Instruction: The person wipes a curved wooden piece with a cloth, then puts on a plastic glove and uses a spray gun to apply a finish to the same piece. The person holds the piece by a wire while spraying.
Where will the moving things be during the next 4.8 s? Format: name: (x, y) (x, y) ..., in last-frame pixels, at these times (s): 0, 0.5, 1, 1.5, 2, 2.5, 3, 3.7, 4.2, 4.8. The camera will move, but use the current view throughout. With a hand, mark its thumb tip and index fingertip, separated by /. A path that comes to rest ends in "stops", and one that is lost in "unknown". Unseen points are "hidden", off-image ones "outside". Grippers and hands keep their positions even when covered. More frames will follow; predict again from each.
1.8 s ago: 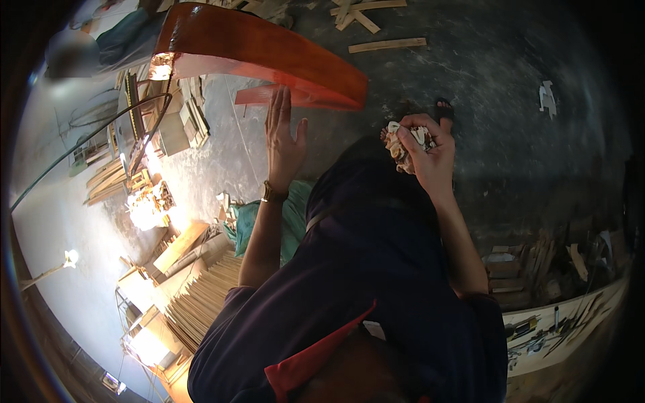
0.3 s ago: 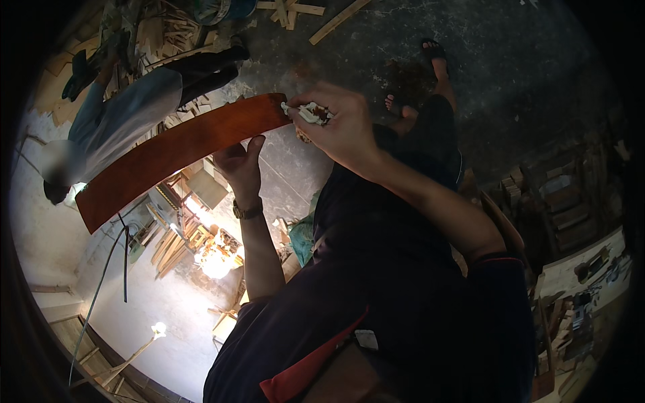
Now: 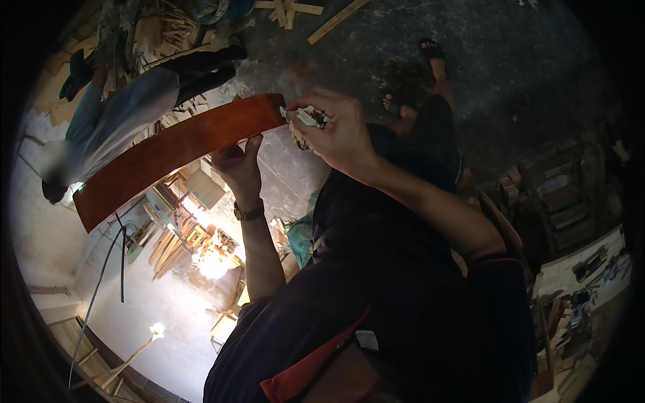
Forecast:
stained white cloth: (306, 122) (298, 154) (316, 120) (310, 124) (312, 133) (349, 126) (327, 137) (328, 136) (322, 134) (318, 136)
left hand: (253, 134)/(232, 125) (258, 134)/(230, 117) (266, 138)/(239, 116) (261, 137)/(244, 130) (261, 140)/(248, 128) (267, 137)/(252, 125) (271, 135)/(257, 124) (278, 137)/(256, 122) stops
right hand: (292, 116)/(291, 109) (282, 142)/(279, 134) (300, 104)/(298, 100) (290, 114)/(291, 109) (289, 128)/(288, 119) (343, 92)/(336, 97) (318, 107)/(312, 113) (311, 117)/(309, 119) (303, 119)/(301, 121) (299, 122)/(299, 122)

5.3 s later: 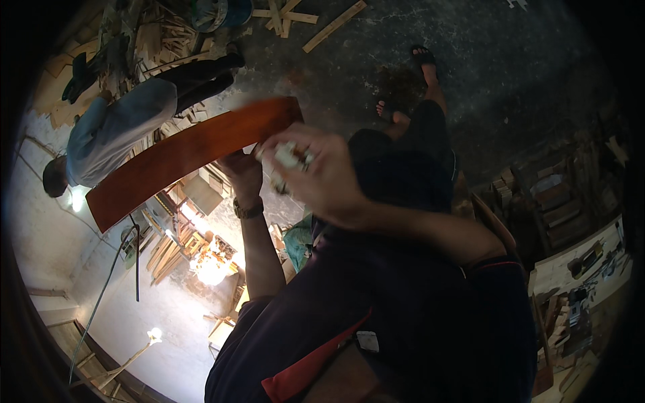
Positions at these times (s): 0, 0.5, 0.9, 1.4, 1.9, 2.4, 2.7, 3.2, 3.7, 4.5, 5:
curved orange-brown wooden piece: (198, 144) (201, 145) (199, 144) (200, 153) (197, 153) (199, 148) (201, 143) (213, 120) (225, 86) (245, 169) (245, 169)
stained white cloth: (288, 160) (346, 119) (320, 117) (311, 120) (304, 123) (330, 124) (317, 131) (324, 136) (376, 121) (364, 180) (266, 215)
left hand: (267, 144)/(240, 124) (279, 137)/(256, 115) (275, 136)/(257, 123) (277, 140)/(255, 121) (276, 142)/(255, 127) (269, 140)/(260, 135) (278, 143)/(263, 133) (302, 137)/(273, 114) (330, 114)/(276, 86) (241, 210)/(237, 168) (283, 215)/(287, 183)
right hand: (265, 160)/(264, 153) (339, 88)/(335, 88) (305, 99)/(303, 102) (294, 106)/(294, 104) (282, 125)/(284, 121) (312, 103)/(312, 104) (298, 114)/(299, 115) (298, 118)/(301, 118) (355, 90)/(356, 89) (348, 153)/(337, 145) (280, 209)/(249, 214)

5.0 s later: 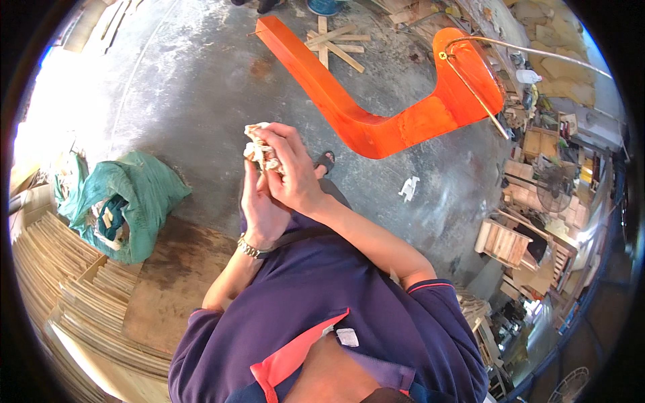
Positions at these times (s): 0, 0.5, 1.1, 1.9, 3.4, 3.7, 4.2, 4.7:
stained white cloth: (262, 149) (291, 135) (292, 163) (250, 181) (389, 213) (381, 221) (383, 231) (394, 228)
left hand: (243, 163)/(285, 147) (256, 188)/(281, 172) (277, 157)/(276, 152) (221, 146)/(212, 151) (381, 220)/(390, 199) (388, 211)/(386, 202) (388, 214)/(385, 210) (365, 192)/(387, 191)
right hand: (274, 161)/(263, 129) (295, 147)/(295, 118) (301, 149)/(304, 149) (306, 204)/(310, 188) (413, 201)/(398, 210) (409, 208)/(408, 197) (394, 216)/(397, 208) (406, 212)/(414, 204)

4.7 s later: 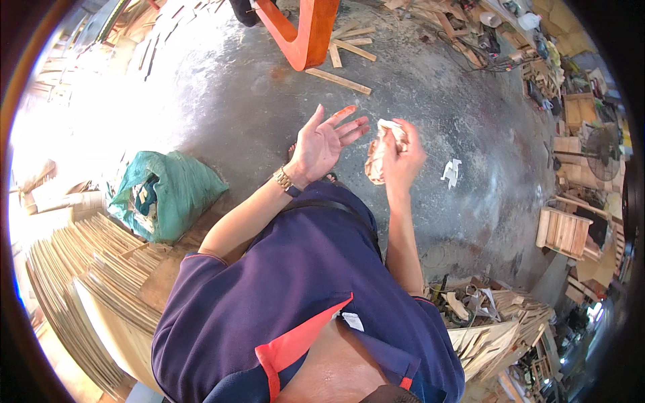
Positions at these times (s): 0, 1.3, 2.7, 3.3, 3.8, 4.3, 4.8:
stained white cloth: (382, 153) (384, 160) (247, 107) (257, 117) (257, 121) (264, 130) (265, 135)
left hand: (324, 105)/(359, 109) (350, 132)/(367, 125) (249, 85)/(251, 88) (244, 31)/(246, 38) (252, 39)/(253, 47) (259, 31)/(259, 35) (269, 27)/(269, 35)
right hand: (390, 131)/(396, 120) (385, 140)/(393, 135) (245, 94)/(254, 85) (277, 104)/(283, 101) (275, 107)/(283, 103) (281, 114)/(289, 113) (282, 122)/(291, 120)

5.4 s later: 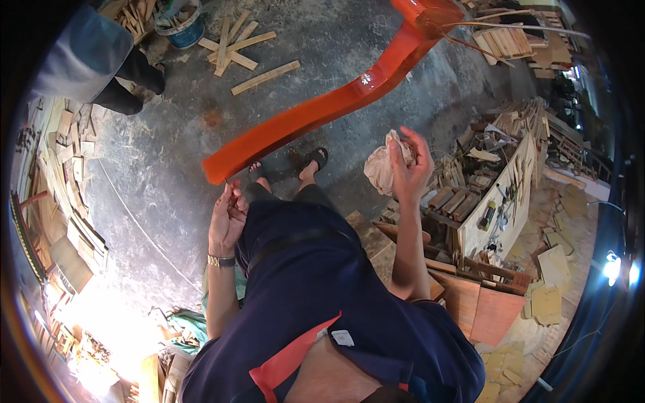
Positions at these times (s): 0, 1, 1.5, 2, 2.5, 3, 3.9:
curved orange-brown wooden piece: (348, 98) (372, 95) (381, 96) (370, 87) (336, 77) (344, 85) (349, 70)
stained white cloth: (385, 165) (356, 97) (350, 91) (348, 95) (368, 132) (387, 124) (399, 136)
left hand: (224, 186)/(234, 183) (201, 201)/(211, 201) (202, 199)/(212, 199) (208, 198)/(217, 198) (232, 205)/(244, 209) (245, 210)/(257, 213) (226, 168)/(234, 170)
right hand: (396, 140)/(399, 134) (363, 73)/(366, 71) (356, 71)/(360, 70) (356, 73)/(359, 71) (374, 103)/(375, 99) (388, 101)/(388, 91) (410, 112)/(421, 105)

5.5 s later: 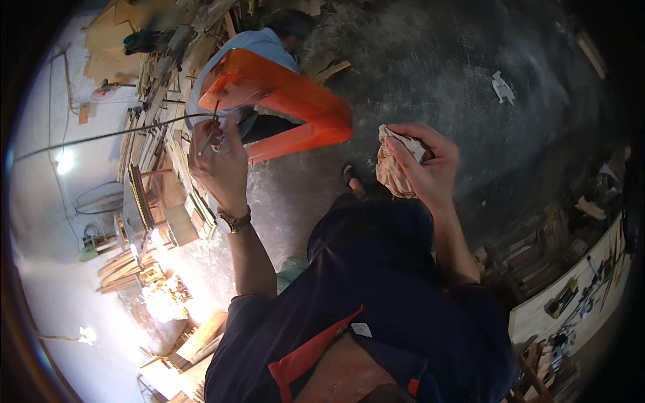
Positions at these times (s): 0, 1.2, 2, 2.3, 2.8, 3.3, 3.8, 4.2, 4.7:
curved orange-brown wooden piece: (297, 101) (282, 107) (283, 104) (276, 105) (273, 112) (270, 115) (266, 116) (271, 115) (270, 113)
stained white cloth: (397, 163) (358, 162) (358, 160) (347, 157) (330, 159) (324, 166) (348, 155) (350, 161) (332, 167)
left hand: (229, 118)/(217, 123) (186, 122)/(195, 139) (184, 113)/(190, 130) (182, 119)/(189, 135) (183, 126)/(189, 141) (185, 128)/(193, 141) (180, 131)/(188, 139) (185, 124)/(195, 137) (186, 122)/(197, 133)
right hand: (392, 140)/(391, 129) (353, 132)/(351, 133) (355, 128)/(354, 130) (346, 126)/(346, 128) (327, 128)/(328, 129) (323, 138)/(322, 134) (351, 128)/(349, 124) (351, 138)/(348, 136) (336, 138)/(335, 138)

